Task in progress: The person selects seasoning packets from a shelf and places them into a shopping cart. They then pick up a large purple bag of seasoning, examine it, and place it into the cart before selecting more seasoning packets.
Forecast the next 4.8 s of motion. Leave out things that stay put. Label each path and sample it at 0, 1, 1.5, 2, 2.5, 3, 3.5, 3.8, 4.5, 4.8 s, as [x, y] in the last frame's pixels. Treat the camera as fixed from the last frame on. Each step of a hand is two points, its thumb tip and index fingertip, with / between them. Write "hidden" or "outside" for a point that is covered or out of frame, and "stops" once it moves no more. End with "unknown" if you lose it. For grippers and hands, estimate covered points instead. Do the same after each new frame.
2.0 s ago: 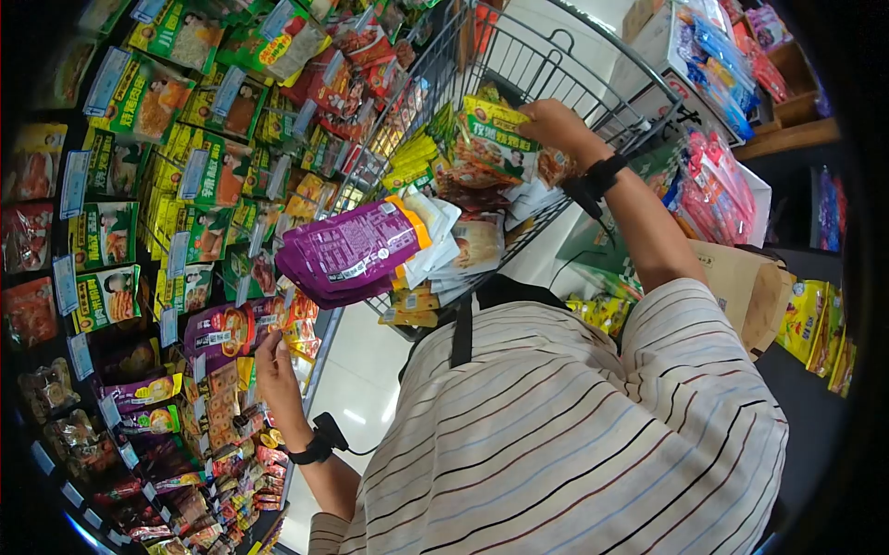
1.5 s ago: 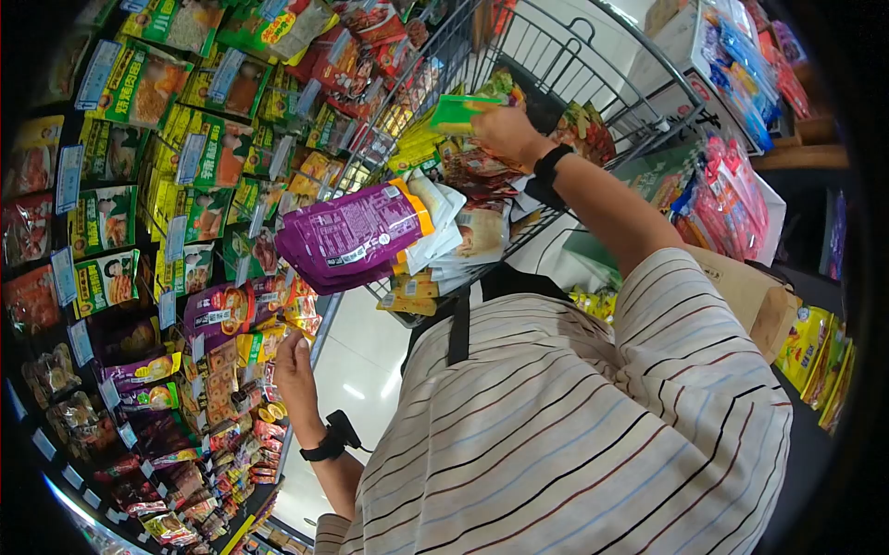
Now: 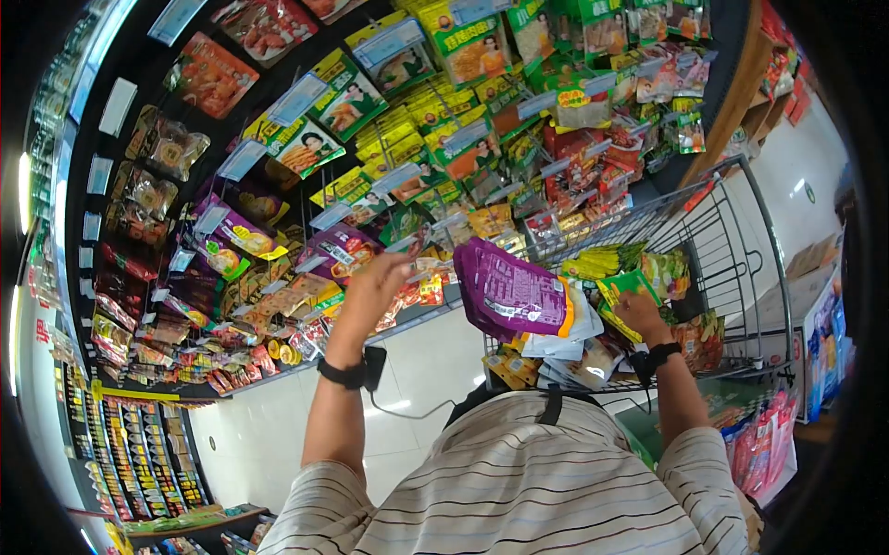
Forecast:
left hand: [406, 271]/[405, 262] [380, 240]/[373, 225] [328, 237]/[331, 233] [294, 175]/[300, 170] [314, 161]/[322, 157] [299, 180]/[302, 177] [375, 149]/[373, 143] [386, 125]/[376, 112] [348, 104]/[359, 100] [356, 109]/[366, 99]
right hand: [615, 310]/[622, 302] [565, 323]/[570, 317] [543, 320]/[549, 310] [525, 312]/[530, 309] [487, 301]/[494, 295] [463, 296]/[468, 289] [472, 302]/[478, 298] [483, 313]/[489, 307] [478, 309]/[482, 303] [479, 306]/[484, 300]

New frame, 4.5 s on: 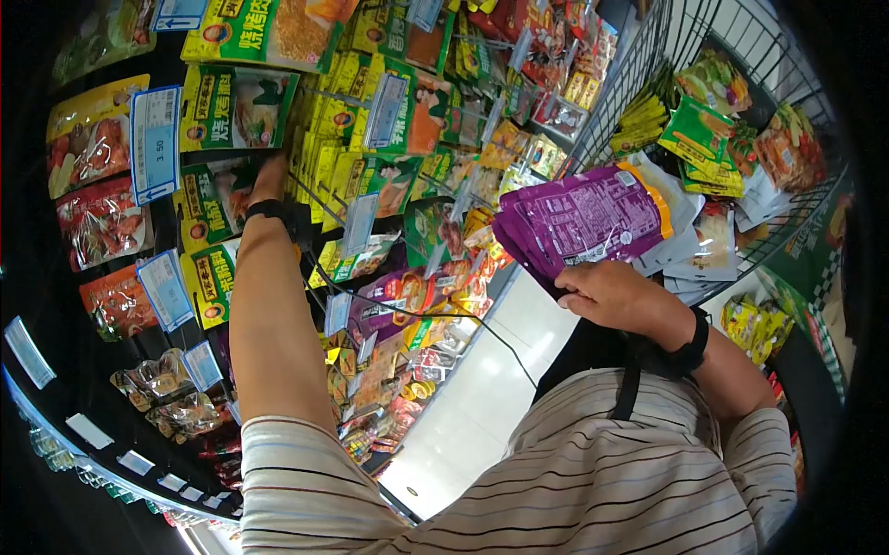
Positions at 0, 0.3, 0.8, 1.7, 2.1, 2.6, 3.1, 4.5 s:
left hand: [268, 173]/[274, 159] [277, 171]/[279, 154] [279, 164]/[277, 155] [294, 150]/[300, 158] [301, 154]/[309, 159] [292, 158]/[290, 152] [285, 163]/[282, 167] [312, 157]/[319, 165]
right hand: [568, 303]/[567, 287] [567, 297]/[567, 281] [567, 295]/[570, 282] [570, 309]/[570, 293] [565, 317]/[569, 302] [553, 317]/[560, 302] [541, 318]/[546, 301] [396, 194]/[372, 159]

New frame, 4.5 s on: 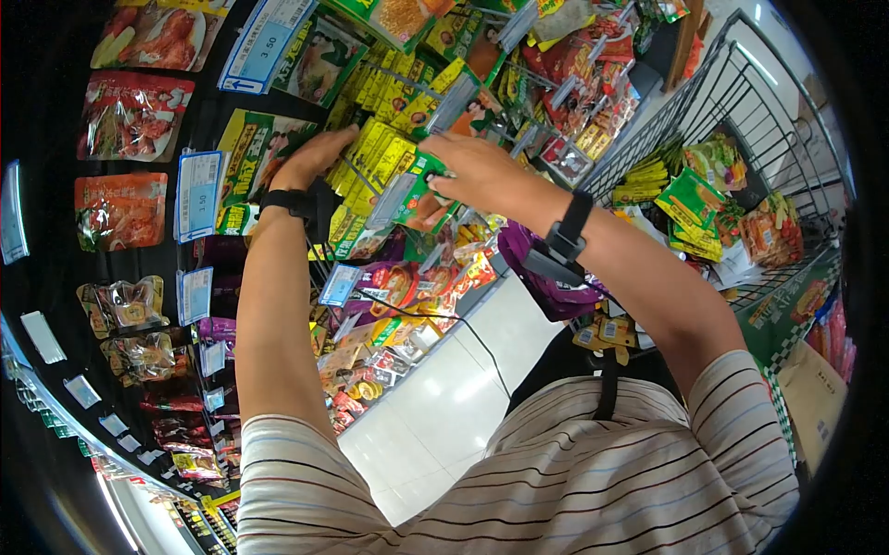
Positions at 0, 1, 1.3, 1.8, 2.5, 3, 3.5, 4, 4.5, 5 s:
green and yellow pepper salt packet: [258, 155] [258, 155] [258, 155] [258, 155] [249, 165] [276, 178] [338, 236] [315, 248] [306, 254] [299, 265]
stack of green and yellow tea egg seasoning packets: [401, 178] [402, 187] [402, 187] [405, 189] [411, 192] [413, 192] [414, 193] [402, 166] [395, 165] [402, 171]
left hand: [358, 127]/[356, 138] [358, 141]/[364, 145] [359, 138]/[365, 139] [334, 113]/[329, 135] [325, 103]/[320, 119] [333, 124]/[324, 121] [352, 147]/[339, 146] [350, 148]/[345, 149] [337, 150]/[341, 147] [340, 154]/[343, 155]
right hand: [438, 181]/[426, 144] [391, 174]/[384, 122] [390, 172]/[392, 126] [389, 169]/[392, 133] [385, 172]/[393, 128] [384, 167]/[391, 127] [378, 160]/[378, 151] [381, 162]/[385, 152] [383, 160]/[379, 154] [384, 160]/[391, 130]

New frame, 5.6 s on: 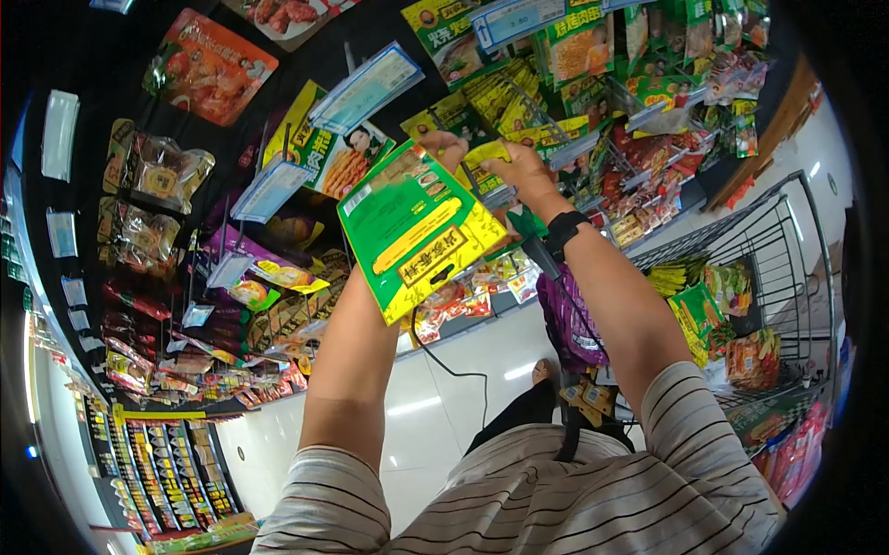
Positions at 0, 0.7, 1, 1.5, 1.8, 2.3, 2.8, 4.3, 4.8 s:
green and yellow pepper salt packet: [420, 230] [466, 303] [489, 310] [504, 435] [501, 462] [343, 255] [377, 190] [388, 138] [403, 107]
stack of green and yellow tea egg seasoning packets: [486, 178] [484, 188] [483, 192] [482, 199] [484, 197] hidden hidden [492, 219] [484, 200]
left hand: [460, 149]/[457, 142] [600, 219]/[592, 190] [638, 256]/[633, 202] [618, 358]/[637, 287] [466, 397]/[458, 314] [369, 305]/[395, 288] [379, 222]/[400, 223] [374, 167]/[389, 166] [376, 164]/[371, 157]

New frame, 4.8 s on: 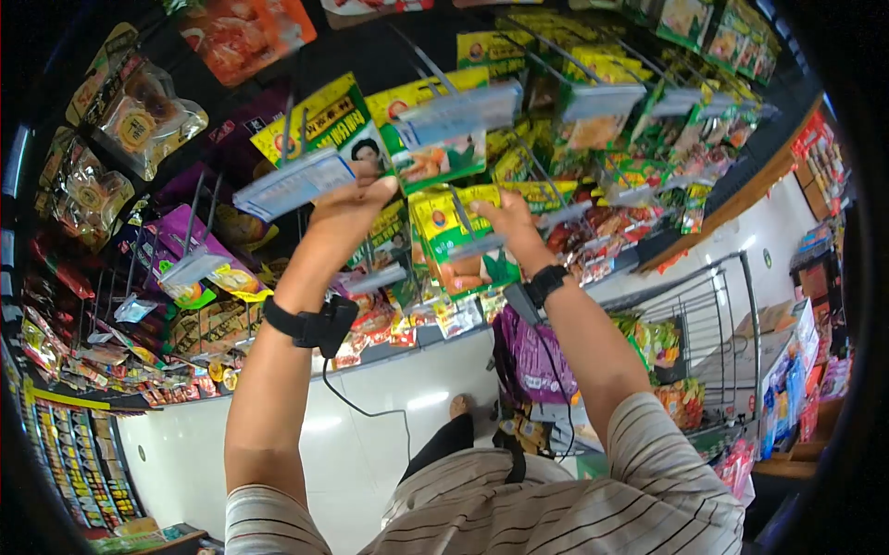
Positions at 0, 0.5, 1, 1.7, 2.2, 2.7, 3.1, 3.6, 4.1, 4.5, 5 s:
stack of green and yellow tea egg seasoning packets: [464, 240] [503, 277] [525, 302] [568, 380] [651, 452] [719, 435] [736, 414] [714, 391] [696, 398] stops
left hand: [390, 183]/[378, 173] [356, 289]/[350, 270] [360, 348]/[362, 333] [430, 371]/[424, 353] [563, 414]/[556, 396] [653, 398]/[650, 386] [689, 374]/[688, 364] [679, 371]/[674, 366] [662, 395]/[671, 376] [661, 411]/[665, 378] [669, 386]/[655, 371]
right hand: [472, 208]/[473, 204] [489, 222]/[489, 216] [501, 237]/[496, 229] [523, 310]/[519, 292] [584, 398]/[577, 378] [666, 391]/[665, 373] [705, 376]/[702, 367] [688, 365]/[688, 354] [678, 390]/[680, 370] [679, 394]/[679, 381] [677, 379]/[674, 371]

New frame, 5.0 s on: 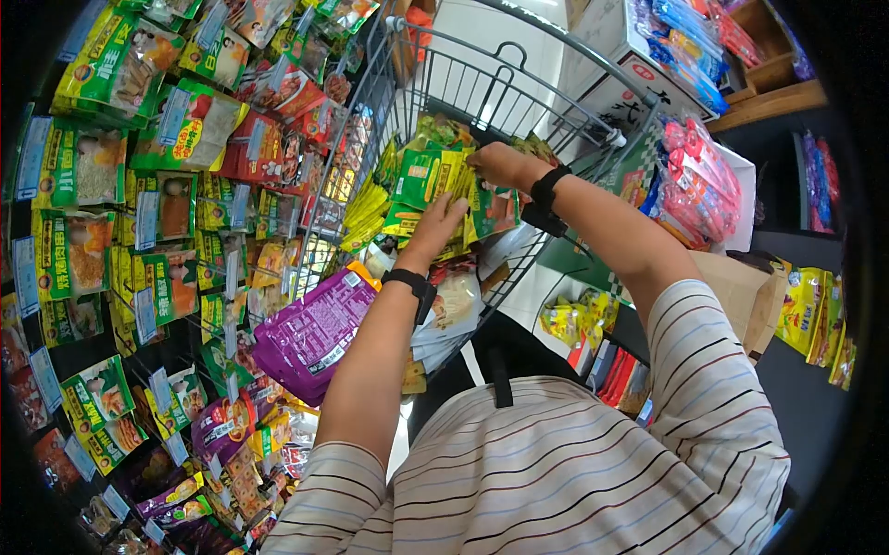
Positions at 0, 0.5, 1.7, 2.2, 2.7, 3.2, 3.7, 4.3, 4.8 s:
stack of green and yellow tea egg seasoning packets: [489, 203] [506, 199] [351, 462] stops
green and yellow barbecue seasoning packet: [72, 316] [72, 316] [72, 316] [72, 316] [56, 315] [60, 305] [74, 326] [80, 331] [74, 340]
left hand: [465, 202]/[447, 192] [515, 236]/[485, 198] [129, 449]/[123, 429] [116, 443]/[99, 419] [66, 327]/[59, 345] [62, 326]/[64, 317] [61, 356]/[62, 348] [63, 363]/[66, 350] [77, 374]/[80, 360]
right hand: [481, 172]/[470, 166] [523, 163]/[508, 157] [340, 348]/[331, 328] [257, 441]/[251, 418] [348, 405]/[343, 385] [380, 391]/[372, 372] [359, 396]/[351, 382] [376, 383]/[366, 368] [372, 377]/[368, 366]

